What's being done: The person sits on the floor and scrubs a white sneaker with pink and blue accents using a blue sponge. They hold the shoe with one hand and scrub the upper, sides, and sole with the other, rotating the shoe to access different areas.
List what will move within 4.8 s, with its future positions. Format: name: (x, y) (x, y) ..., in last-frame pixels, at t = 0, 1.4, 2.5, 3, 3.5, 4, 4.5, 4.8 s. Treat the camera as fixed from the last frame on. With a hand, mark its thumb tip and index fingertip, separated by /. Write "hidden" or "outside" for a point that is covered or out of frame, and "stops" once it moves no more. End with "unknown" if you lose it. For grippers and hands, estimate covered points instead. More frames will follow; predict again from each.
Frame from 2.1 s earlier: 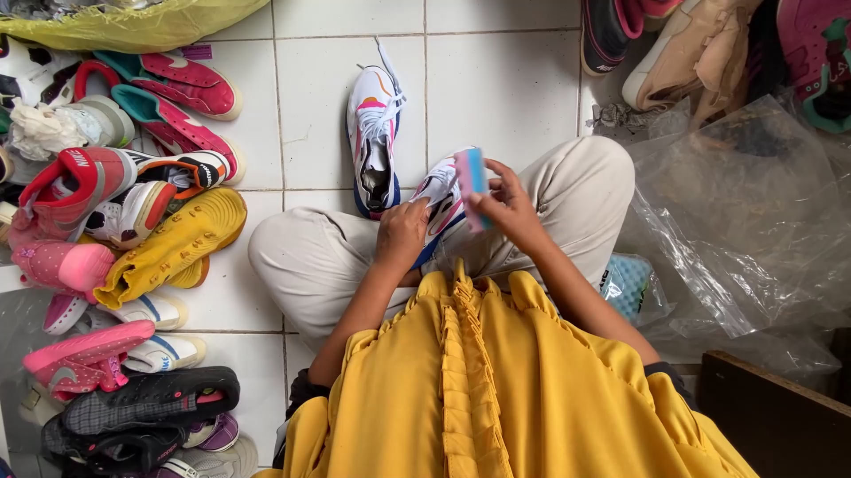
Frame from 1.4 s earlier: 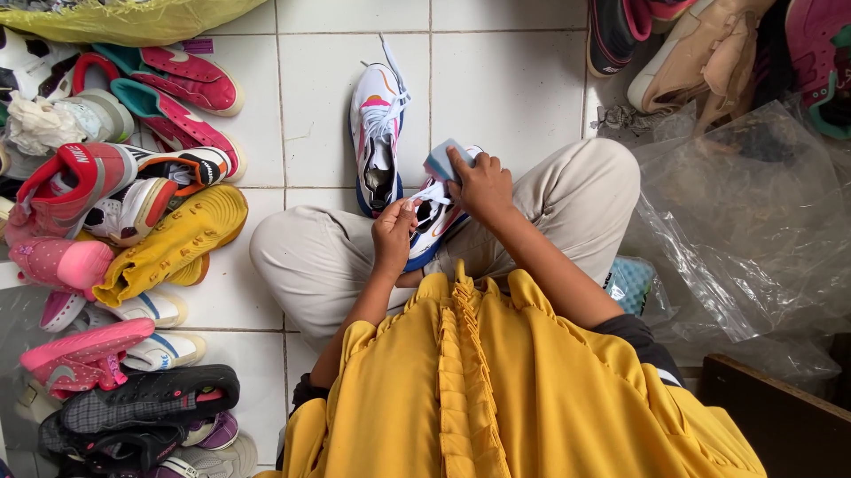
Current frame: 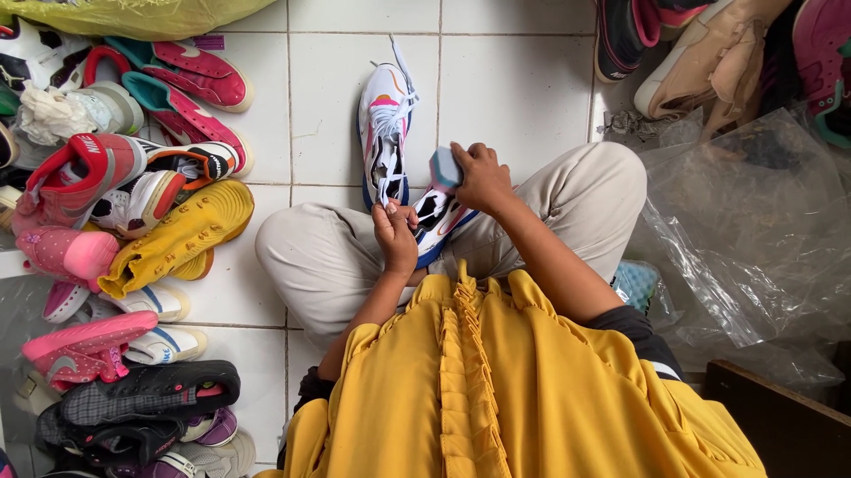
white sneaker with pink and blue accents: (440, 215) (445, 205) (445, 207) (447, 203) (435, 222) (445, 204) (443, 204) (427, 188)
blue and pink sponge: (447, 169) (460, 155) (456, 158) (475, 141) (435, 182) (472, 147) (475, 145) (489, 129)
left hand: (390, 204)/(402, 204) (394, 202)/(406, 204) (396, 200)/(407, 202) (396, 200)/(408, 201) (395, 197)/(408, 200) (393, 199)/(405, 201) (430, 245)/(397, 217) (397, 205)/(376, 199)
right hand: (455, 189)/(451, 146) (466, 167)/(475, 145) (463, 173)/(468, 146) (478, 156)/(492, 135) (450, 203)/(442, 159) (473, 163)/(489, 138) (478, 162)/(493, 139) (485, 142)/(511, 111)

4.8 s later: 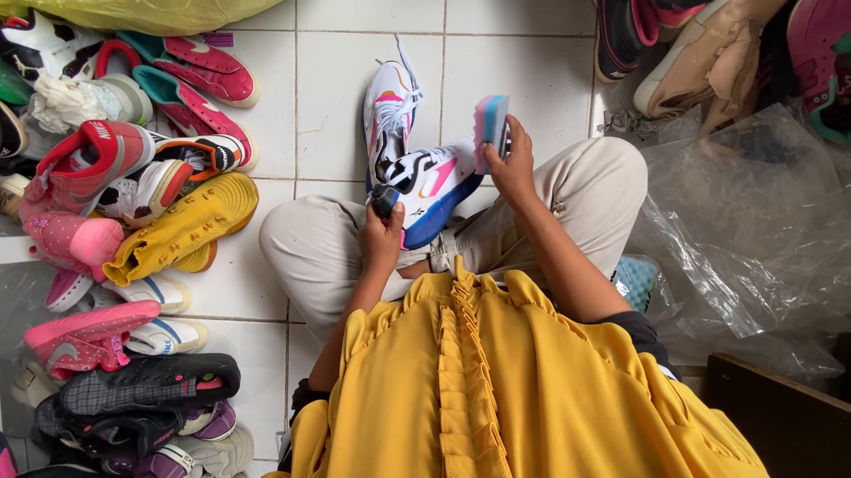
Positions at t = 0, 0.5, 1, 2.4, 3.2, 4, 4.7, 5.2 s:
white sneaker with pink and blue accents: (429, 187) (417, 191) (427, 175) (433, 171) (434, 170) (429, 182) (439, 173) (441, 192)
blue and pink sponge: (491, 130) (452, 182) (392, 247) (430, 217) (422, 212) (483, 137) (418, 211) (492, 168)
left hand: (400, 204)/(380, 198) (390, 203)/(372, 195) (381, 194)/(372, 191) (372, 198)/(380, 203) (372, 198)/(377, 205) (377, 199)/(376, 201) (392, 202)/(380, 196) (434, 235)/(401, 208)
right hand: (487, 143)/(512, 113) (441, 186)/(468, 164) (393, 258)/(397, 215) (435, 211)/(428, 192) (412, 236)/(423, 197) (483, 127)/(493, 114) (410, 229)/(428, 196) (504, 163)/(495, 158)

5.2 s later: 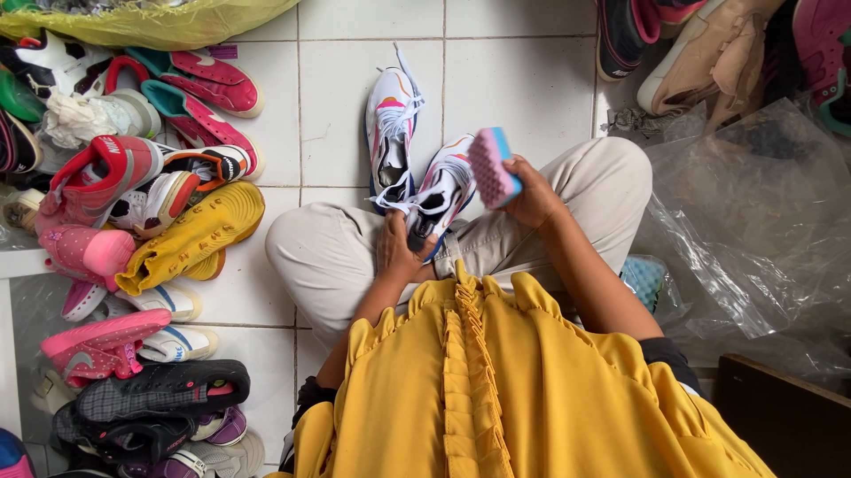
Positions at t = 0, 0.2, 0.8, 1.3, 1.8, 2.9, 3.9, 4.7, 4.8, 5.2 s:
white sneaker with pink and blue accents: (443, 193) (442, 192) (432, 176) (432, 178) (427, 177) (436, 175) (429, 178) (447, 151) (443, 148) (436, 186)
blue and pink sponge: (493, 167) (481, 168) (482, 166) (482, 151) (463, 180) (494, 130) (449, 138) (430, 177) (422, 183) (461, 143)
left hand: (437, 236)/(403, 209) (440, 241)/(409, 206) (428, 226)/(430, 221) (430, 228)/(445, 220) (429, 225)/(434, 218) (409, 207)/(410, 208) (402, 202)/(404, 199) (402, 201)/(405, 199) (404, 200)/(404, 197) (406, 207)/(410, 203)
right hand: (504, 163)/(496, 158) (489, 160)/(480, 156) (493, 161)/(484, 155) (474, 155)/(496, 138) (446, 190)/(468, 170) (484, 138)/(507, 117) (445, 157)/(456, 122) (429, 202)/(440, 160) (422, 213)/(432, 167) (455, 161)/(473, 120)

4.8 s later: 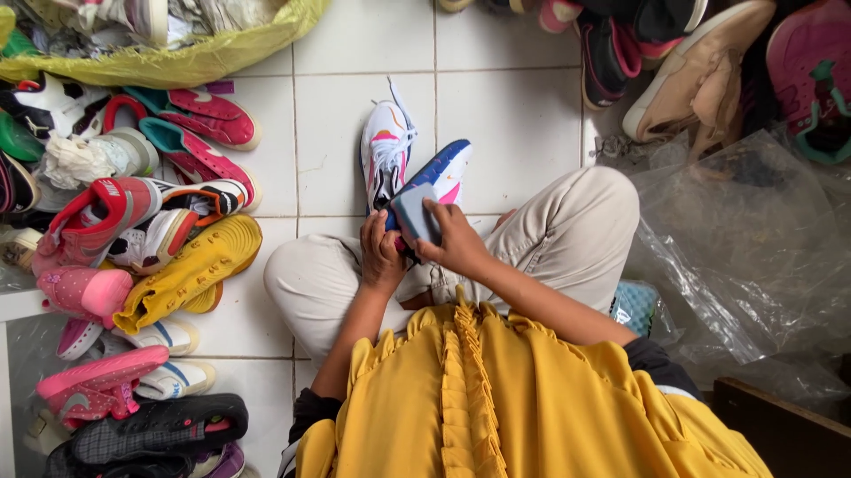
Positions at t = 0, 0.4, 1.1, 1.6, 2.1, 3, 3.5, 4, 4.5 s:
white sneaker with pink and blue accents: (435, 182) (429, 219) (434, 198) (426, 189) (431, 191) (432, 190) (433, 217) (436, 218) (433, 207)
blue and pink sponge: (415, 216) (451, 176) (455, 215) (483, 193) (462, 182) (433, 235) (453, 204) (480, 178) (446, 223)
left hand: (398, 233)/(398, 230) (400, 239)/(404, 236) (406, 234)/(419, 213) (418, 214)/(390, 211) (432, 224)/(408, 233) (407, 235)/(406, 244) (414, 246)/(403, 237) (411, 243)/(399, 236) (403, 239)/(399, 239)
right hand: (416, 246)/(425, 200) (446, 194)/(462, 154) (451, 241)/(465, 196) (478, 207)/(502, 177) (453, 198)/(474, 169) (438, 261)/(438, 216) (446, 229)/(466, 192) (466, 197)/(491, 164) (435, 243)/(455, 212)

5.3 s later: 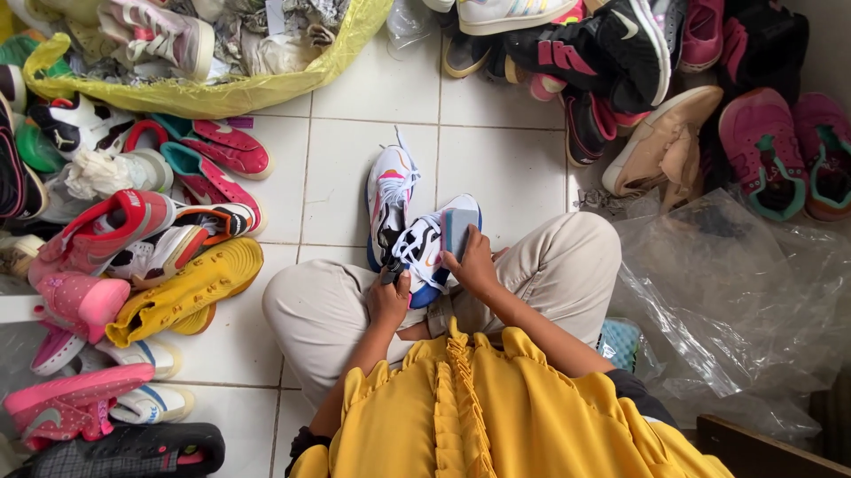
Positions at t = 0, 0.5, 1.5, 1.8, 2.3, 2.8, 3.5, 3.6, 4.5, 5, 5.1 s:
white sneaker with pink and blue accents: (431, 248) (435, 232) (429, 210) (417, 226) (421, 225) (432, 221) (443, 215) (432, 218) (435, 221) (427, 229) (429, 229)
blue and pink sponge: (457, 234) (421, 272) (405, 239) (439, 216) (457, 213) (412, 268) (525, 220) (504, 217) (418, 258) (488, 196) (486, 195)
left hand: (406, 268)/(397, 268) (395, 266)/(393, 265) (376, 224)/(382, 228) (381, 228)/(388, 234) (384, 227)/(387, 234) (392, 234)/(393, 244) (441, 252)/(444, 242) (420, 256)/(427, 246) (401, 263)/(395, 250) (411, 269)/(400, 252) (409, 270)/(399, 252)
right hand: (443, 250)/(470, 223) (420, 300)/(431, 257) (405, 267)/(414, 229) (437, 237)/(444, 207) (445, 236)/(462, 208) (416, 293)/(416, 254) (536, 231)/(530, 212) (510, 224)/(514, 206) (413, 287)/(419, 248) (485, 199)/(495, 183) (478, 197)/(489, 185)

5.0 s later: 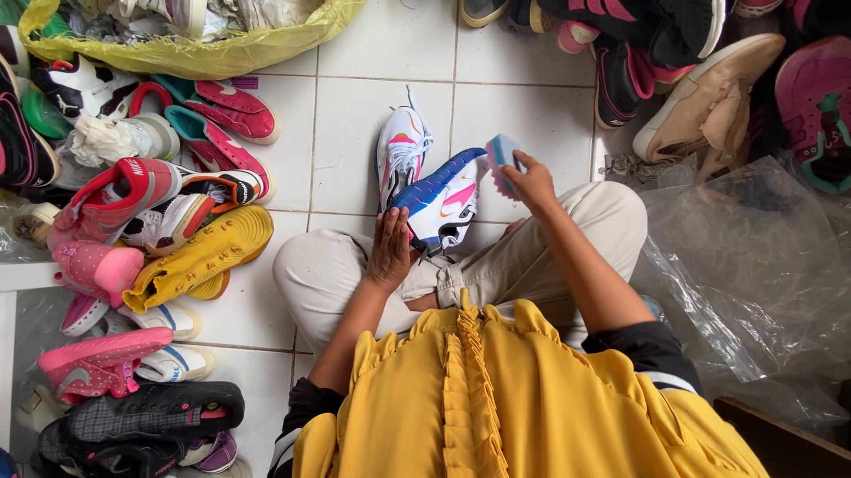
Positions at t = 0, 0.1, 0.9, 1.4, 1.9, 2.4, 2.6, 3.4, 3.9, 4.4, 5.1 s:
white sneaker with pink and blue accents: (439, 200) (441, 201) (449, 187) (437, 201) (441, 200) (425, 197) (419, 202) (426, 200) (428, 219) (401, 219) (431, 255)
blue and pink sponge: (505, 165) (503, 164) (412, 215) (484, 163) (497, 161) (503, 150) (496, 154) (550, 129) (546, 115) (487, 230) (563, 188)
left hand: (422, 241)/(409, 225) (420, 242)/(409, 225) (421, 241)/(397, 226) (418, 237)/(414, 216) (410, 217)/(420, 200) (410, 242)/(389, 218) (411, 256)/(384, 228) (371, 268)/(339, 241) (365, 287)/(339, 265) (344, 278)/(342, 275) (357, 302)/(358, 295)
right hand: (502, 168)/(514, 150) (494, 166)/(507, 152) (409, 244)/(414, 209) (486, 177)/(495, 151) (489, 177)/(503, 154) (496, 170)/(512, 143) (494, 182)/(508, 146) (536, 162)/(572, 120) (538, 153)/(557, 107) (491, 259)/(491, 231) (551, 216)/(575, 186)

